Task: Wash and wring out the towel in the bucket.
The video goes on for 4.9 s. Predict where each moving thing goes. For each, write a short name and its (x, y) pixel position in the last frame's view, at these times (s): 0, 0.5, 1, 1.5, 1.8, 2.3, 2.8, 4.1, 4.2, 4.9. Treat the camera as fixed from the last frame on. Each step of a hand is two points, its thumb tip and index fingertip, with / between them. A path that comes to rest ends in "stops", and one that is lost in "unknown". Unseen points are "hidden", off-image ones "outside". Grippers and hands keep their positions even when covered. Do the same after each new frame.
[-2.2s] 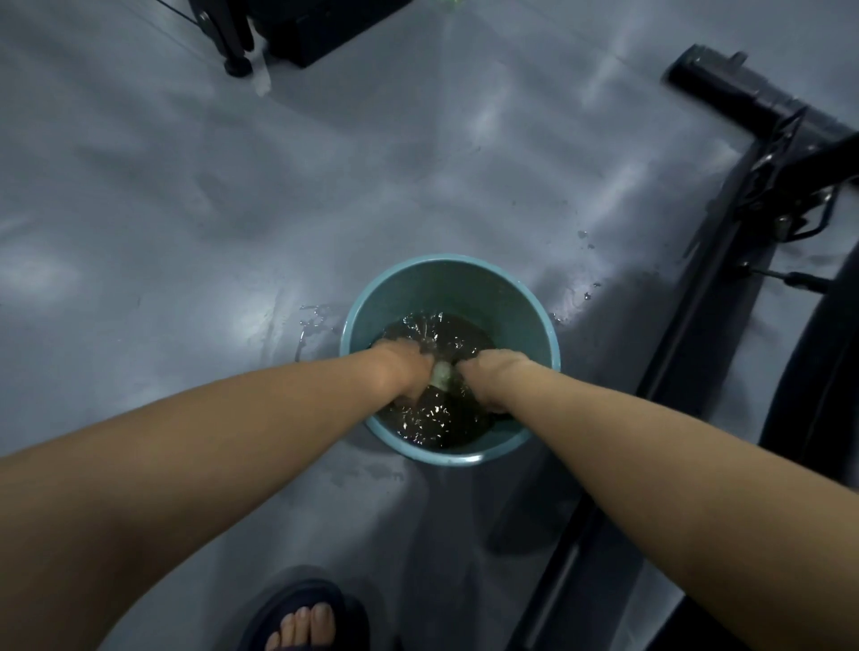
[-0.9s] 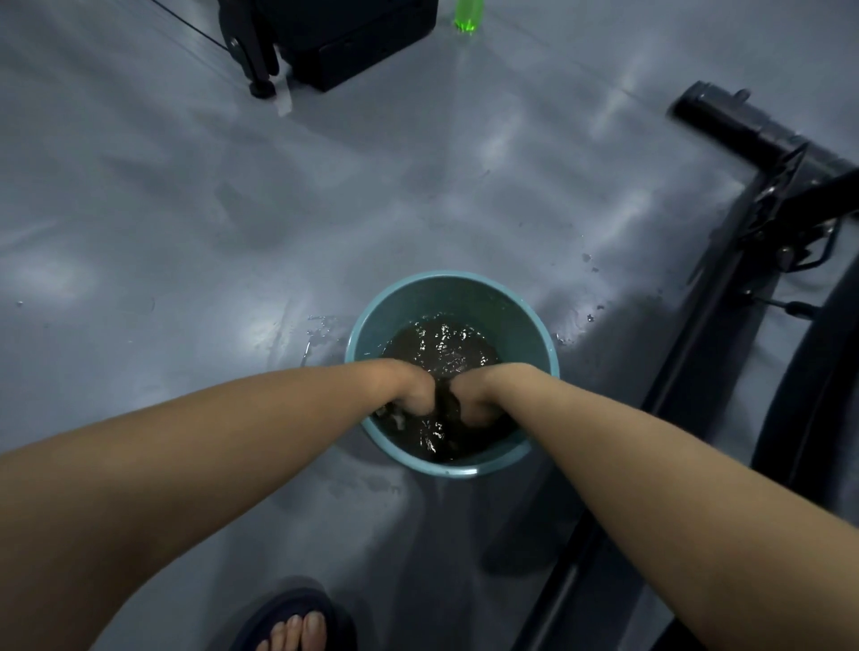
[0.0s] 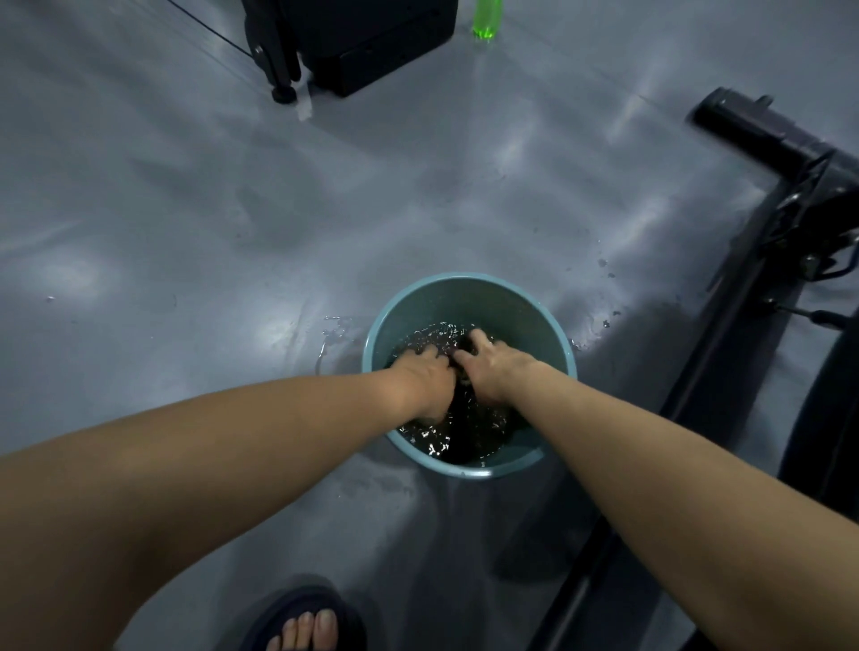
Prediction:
light green towel: (457, 395) (457, 389) (441, 363) (459, 407) (460, 344) (461, 358) (462, 371) (469, 342) (463, 357) (469, 347)
left hand: (438, 404)/(441, 372) (454, 361)/(460, 370) (448, 327)/(454, 342) (443, 407)/(439, 411) (446, 324)/(468, 332) (453, 388)/(448, 354) (466, 328)/(469, 360) (452, 318)/(476, 342) (449, 315)/(473, 342) (421, 412)/(416, 411)
right hand: (476, 381)/(462, 356) (474, 351)/(468, 369) (465, 313)/(468, 331) (467, 419)/(473, 409) (479, 299)/(467, 331) (471, 365)/(469, 349) (483, 327)/(479, 345) (457, 300)/(455, 327) (462, 304)/(459, 336) (472, 426)/(473, 422)

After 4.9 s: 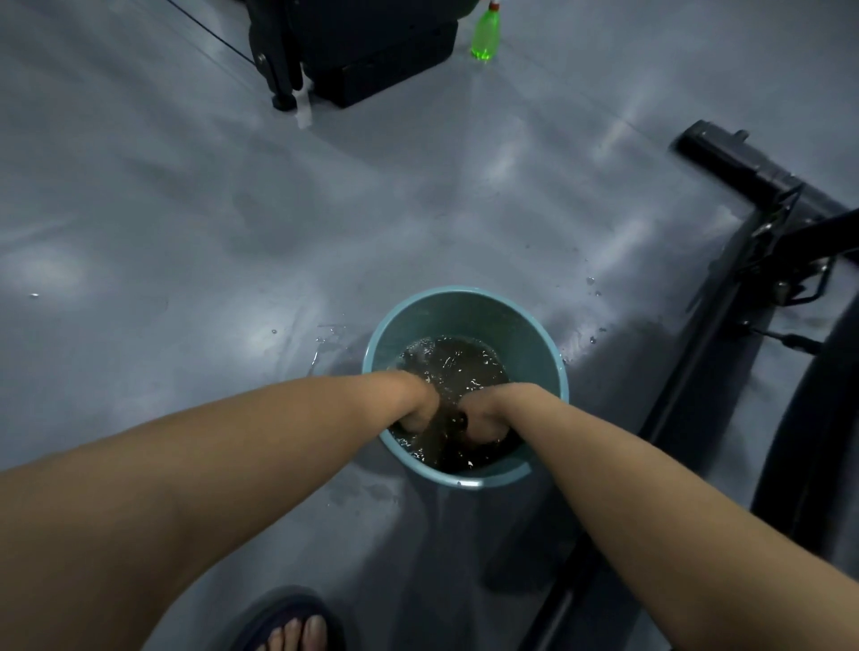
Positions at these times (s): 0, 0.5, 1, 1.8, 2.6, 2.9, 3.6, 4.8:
light green towel: (465, 359) (471, 352) (463, 350) (459, 363) (480, 331) (478, 339) (477, 320) (480, 370)
left hand: (413, 422)/(408, 421) (476, 342)/(484, 374) (477, 321)/(494, 348) (480, 310)/(474, 323) (519, 283)/(501, 318) (516, 384)/(501, 277) (487, 345)/(482, 311) (547, 339)/(526, 401)
right hand: (464, 437)/(465, 433) (476, 300)/(475, 315) (468, 377)/(463, 337) (458, 414)/(462, 397) (487, 341)/(482, 350) (477, 314)/(474, 333) (503, 309)/(486, 311) (453, 371)/(446, 291)

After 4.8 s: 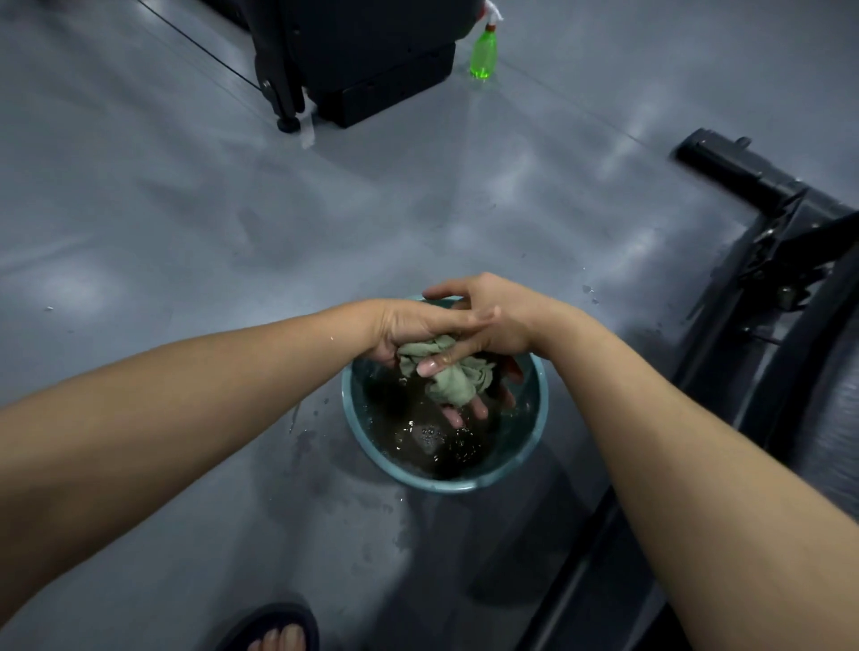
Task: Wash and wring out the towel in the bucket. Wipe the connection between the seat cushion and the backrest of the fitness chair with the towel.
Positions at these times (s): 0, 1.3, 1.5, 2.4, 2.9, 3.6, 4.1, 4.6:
light green towel: (451, 372) (469, 335) (463, 351) (441, 344) (435, 345) (433, 309) (442, 298) (486, 306)
left hand: (503, 338)/(496, 402) (461, 353)/(457, 350) (454, 361)/(445, 356) (446, 346)/(429, 350) (443, 341)/(432, 349) (478, 316)/(473, 320) (466, 316)/(450, 324) (476, 335)/(473, 323)
right hand: (426, 374)/(425, 297) (473, 326)/(448, 307) (466, 336)/(462, 323) (442, 346)/(444, 332) (449, 345)/(453, 310) (426, 337)/(457, 299) (435, 356)/(446, 284) (499, 321)/(478, 303)

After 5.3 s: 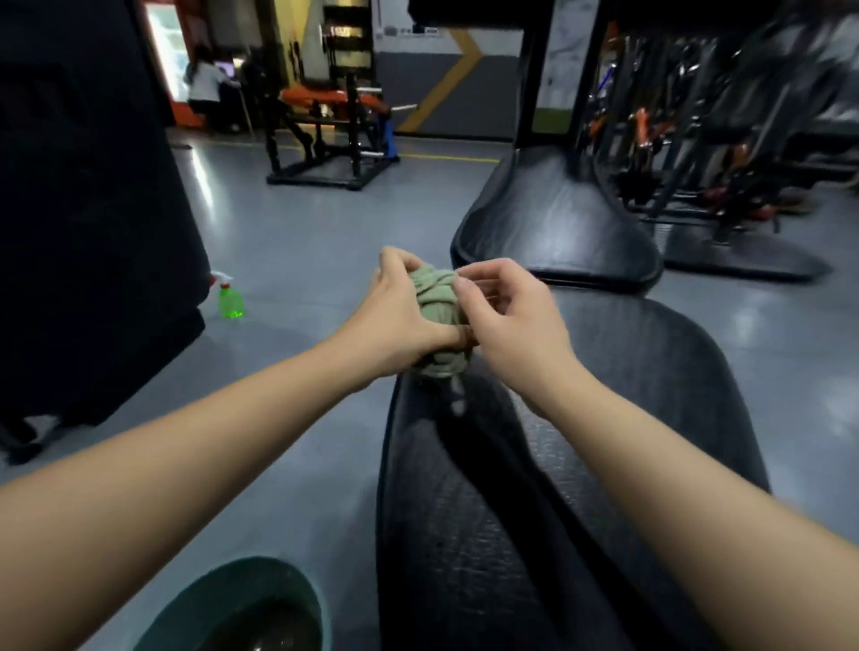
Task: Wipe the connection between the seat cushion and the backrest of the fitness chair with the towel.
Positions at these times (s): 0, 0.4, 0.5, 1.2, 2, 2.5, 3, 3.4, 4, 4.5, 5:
light green towel: (439, 317) (529, 325) (527, 327) (557, 327) (515, 296) (464, 273) (464, 278) (519, 282) (489, 288) (545, 286) (492, 284)
left hand: (481, 335)/(422, 275) (516, 363)/(509, 304) (517, 360)/(509, 301) (471, 307)/(439, 286) (472, 308)/(440, 287) (460, 316)/(432, 302) (447, 307)/(436, 295) (447, 308)/(431, 292) (431, 307)/(425, 296) stops
right hand: (457, 280)/(456, 281) (524, 326)/(530, 320) (527, 331)/(529, 321) (579, 290)/(566, 269) (513, 314)/(514, 280) (429, 276)/(446, 278) (460, 269)/(466, 279) (527, 281)/(535, 286) (441, 289)/(441, 288) (547, 295)/(549, 282) (442, 281)/(439, 279)

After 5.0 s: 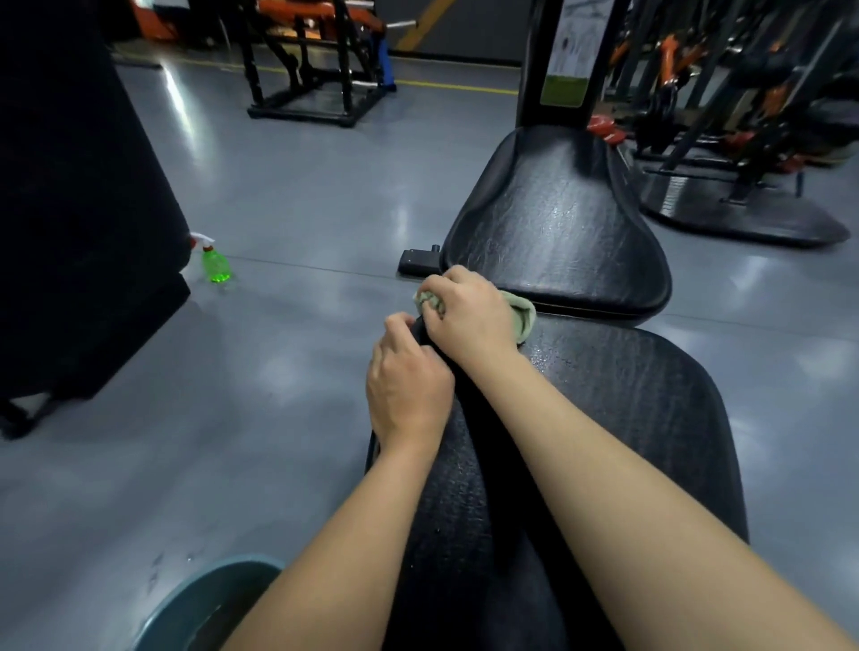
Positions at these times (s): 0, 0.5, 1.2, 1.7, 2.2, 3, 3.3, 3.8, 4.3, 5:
light green towel: (483, 309) (498, 308) (513, 315) (497, 309) (626, 325) (492, 315) (497, 312) (673, 328) (616, 334) (727, 371)
left hand: (414, 347)/(410, 326) (418, 349)/(416, 326) (426, 332)/(419, 331) (431, 324)/(418, 332) (437, 335)/(419, 331) (419, 320)/(413, 331) (428, 318)/(415, 330) (439, 321)/(419, 334) (434, 333)/(416, 329) (438, 340)/(416, 334)
right hand: (429, 304)/(425, 299) (491, 309)/(493, 303) (454, 308)/(451, 297) (487, 314)/(488, 292) (616, 327)/(619, 317) (422, 301)/(428, 292) (451, 315)/(469, 296) (677, 341)/(685, 341) (584, 316)/(592, 308) (733, 378)/(751, 392)

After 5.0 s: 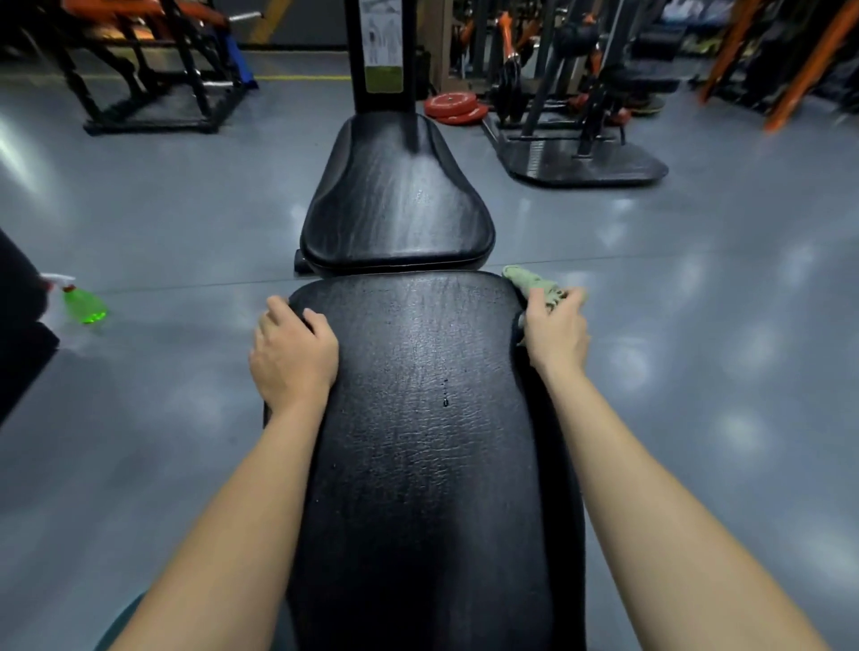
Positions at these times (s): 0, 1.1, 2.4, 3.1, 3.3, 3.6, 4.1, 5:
light green towel: (536, 287) (538, 298) (415, 280) (365, 267) (388, 271) (326, 272) (339, 272) (449, 262)
left hand: (305, 314)/(286, 313) (306, 317)/(286, 316) (289, 317)/(277, 306) (289, 319)/(274, 303) (287, 320)/(276, 307) (286, 323)/(274, 309) (273, 339)/(247, 314) (294, 320)/(270, 297)
right hand: (537, 291)/(556, 299) (550, 306)/(556, 313) (299, 263)/(298, 263) (377, 284)/(379, 266) (405, 290)/(402, 267) (331, 283)/(344, 270) (244, 302)/(272, 318) (465, 259)/(474, 271)

